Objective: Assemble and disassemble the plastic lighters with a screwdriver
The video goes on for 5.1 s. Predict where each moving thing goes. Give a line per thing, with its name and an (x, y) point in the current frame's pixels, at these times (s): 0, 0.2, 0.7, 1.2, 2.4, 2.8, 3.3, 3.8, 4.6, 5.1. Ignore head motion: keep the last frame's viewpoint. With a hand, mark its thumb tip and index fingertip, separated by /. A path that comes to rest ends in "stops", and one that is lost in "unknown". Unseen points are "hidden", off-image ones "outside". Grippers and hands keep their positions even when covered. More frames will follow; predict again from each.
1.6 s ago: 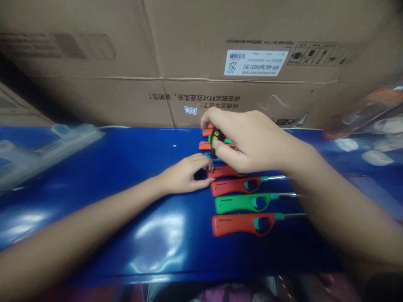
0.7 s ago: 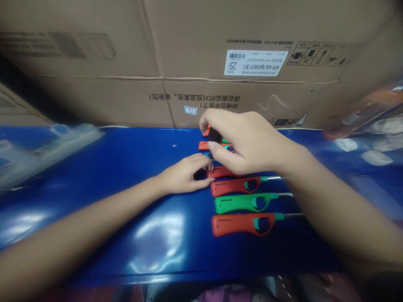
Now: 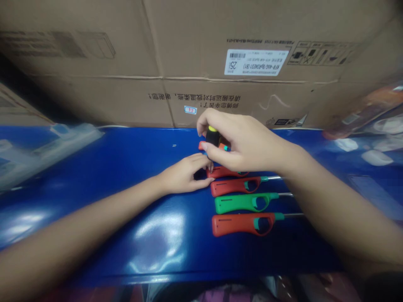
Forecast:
black and yellow screwdriver: (212, 139) (224, 124) (227, 162) (226, 164) (226, 164) (225, 164) (226, 164) (226, 163) (258, 162) (285, 188)
red lighter: (224, 173) (231, 170) (218, 172) (218, 173) (218, 172) (218, 172) (217, 172) (215, 172) (231, 171) (243, 174)
left hand: (212, 180)/(214, 172) (213, 179)/(211, 174) (210, 179)/(210, 174) (211, 172)/(211, 172) (216, 170)/(204, 170) (216, 169)/(206, 169) (211, 167)/(203, 169) (174, 139)/(169, 146) (212, 188)/(215, 162) (227, 232)/(240, 174)
right hand: (209, 146)/(200, 137) (217, 129)/(205, 119) (224, 176)/(234, 172) (224, 175)/(230, 173) (223, 176)/(227, 172) (223, 175)/(227, 171) (223, 174)/(228, 172) (223, 175)/(230, 172) (258, 193)/(242, 160) (290, 214)/(263, 175)

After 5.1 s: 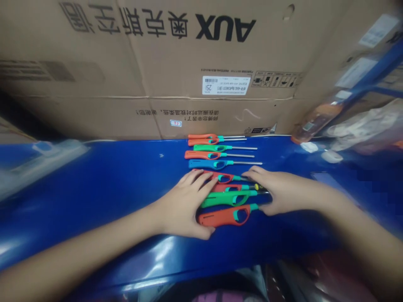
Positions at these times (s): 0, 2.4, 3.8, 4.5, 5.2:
black and yellow screwdriver: (258, 187) hidden (216, 146) (218, 147) (226, 176)
blue lighter: (214, 164) (218, 166) (217, 184) (215, 186) (219, 203)
orange lighter: (208, 155) (208, 156) (210, 171) (209, 173) (213, 189)
green lighter: (213, 148) (213, 148) (212, 161) (207, 162) (209, 176)
orange lighter: (207, 142) (207, 142) (201, 144) (203, 153) (205, 164)
orange lighter: (207, 137) (207, 137) (200, 138) (200, 145) (203, 155)
green lighter: (230, 198) (257, 146) stops
orange-red lighter: (229, 216) hidden (270, 151) stops
red lighter: (222, 178) hidden (274, 144) stops
left hand: (210, 232)/(220, 178) (199, 178)/(201, 163) (204, 189)/(205, 165) (202, 187)/(208, 166) (207, 199)/(207, 167)

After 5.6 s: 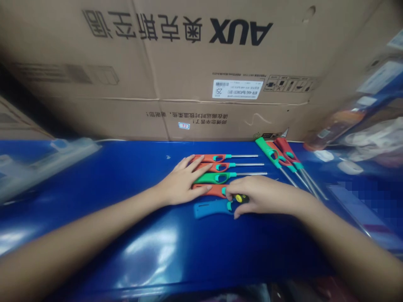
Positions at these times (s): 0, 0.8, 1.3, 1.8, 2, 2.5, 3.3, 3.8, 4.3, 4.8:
black and yellow screwdriver: (240, 199) (250, 177) (213, 161) (217, 165) (217, 166) (210, 170) (207, 171) (208, 172) (209, 170) (214, 172)
blue lighter: (217, 208) (225, 194) (218, 195) (216, 195) (215, 195) (214, 196) (213, 199) (212, 199) (213, 198) (214, 196)
orange lighter: (217, 191) (223, 179) (202, 181) stops
green lighter: (216, 178) (217, 169) (196, 172) stops
orange lighter: (215, 168) (216, 160) (194, 164) stops
orange lighter: (213, 158) (213, 152) (192, 157) stops
left hand: (210, 189)/(212, 165) (213, 185)/(213, 158) (209, 204)/(210, 192) stops
right hand: (234, 220)/(234, 206) (239, 188)/(239, 182) (202, 156)/(200, 147) (204, 162)/(204, 159) (204, 162)/(204, 161) (191, 168)/(209, 168) (198, 174)/(200, 166) (204, 174)/(204, 166) (202, 171)/(202, 163) (206, 171)/(208, 167)

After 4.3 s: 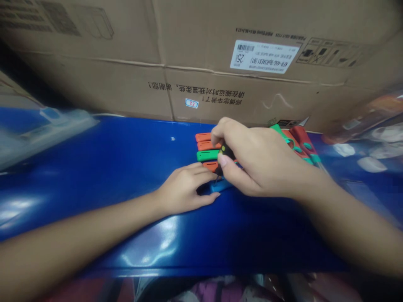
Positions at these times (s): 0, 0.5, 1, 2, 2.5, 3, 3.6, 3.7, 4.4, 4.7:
right hand: (217, 154)/(215, 145) (222, 155)/(223, 151) (221, 156)/(219, 145) (219, 157)/(220, 149) (218, 164)/(215, 148) (221, 163)/(215, 150) (221, 157)/(219, 147) (219, 158)/(220, 149) (221, 155)/(216, 143) (222, 157)/(216, 140)

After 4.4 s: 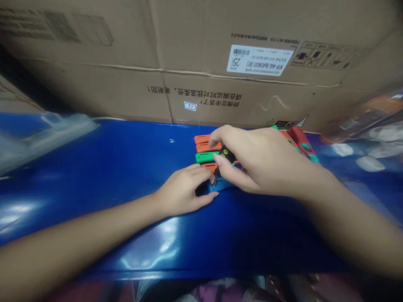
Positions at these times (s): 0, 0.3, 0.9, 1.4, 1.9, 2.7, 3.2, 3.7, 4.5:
black and yellow screwdriver: (226, 156) (224, 155) (224, 156) (227, 156) (224, 157) (226, 159) (225, 161) (222, 159) (260, 124)
blue lighter: (222, 185) (219, 185) (220, 185) (222, 184) (218, 186) (219, 186) (215, 187) (218, 186) (231, 182)
right hand: (218, 157)/(213, 145) (219, 158)/(213, 142) (219, 158)/(215, 148) (215, 158)/(216, 146) (218, 160)/(218, 150) (219, 164)/(216, 151) (219, 167)/(215, 154) (220, 167)/(209, 145) (240, 133)/(241, 128)

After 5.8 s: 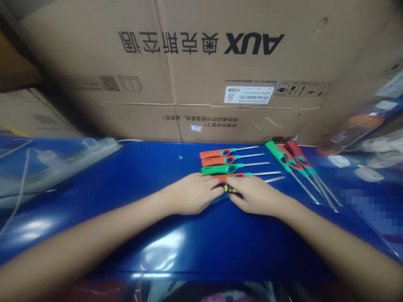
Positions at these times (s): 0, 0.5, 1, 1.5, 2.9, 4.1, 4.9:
black and yellow screwdriver: (232, 190) (232, 190) (234, 189) (234, 190) (234, 190) (234, 190) (236, 148)
blue lighter: (222, 196) (222, 196) (222, 194) (223, 194) (220, 194) (219, 195) (230, 193)
left hand: (215, 197)/(218, 196) (216, 199)/(214, 198) (219, 193)/(211, 192) (217, 193)/(209, 195) (181, 152)/(177, 159) (181, 151)/(177, 158) (211, 186)/(218, 176)
right hand: (231, 193)/(232, 194) (231, 193)/(233, 194) (232, 192)/(234, 194) (232, 193)/(236, 195) (233, 193)/(236, 195) (233, 193)/(236, 195) (224, 143)/(226, 142)

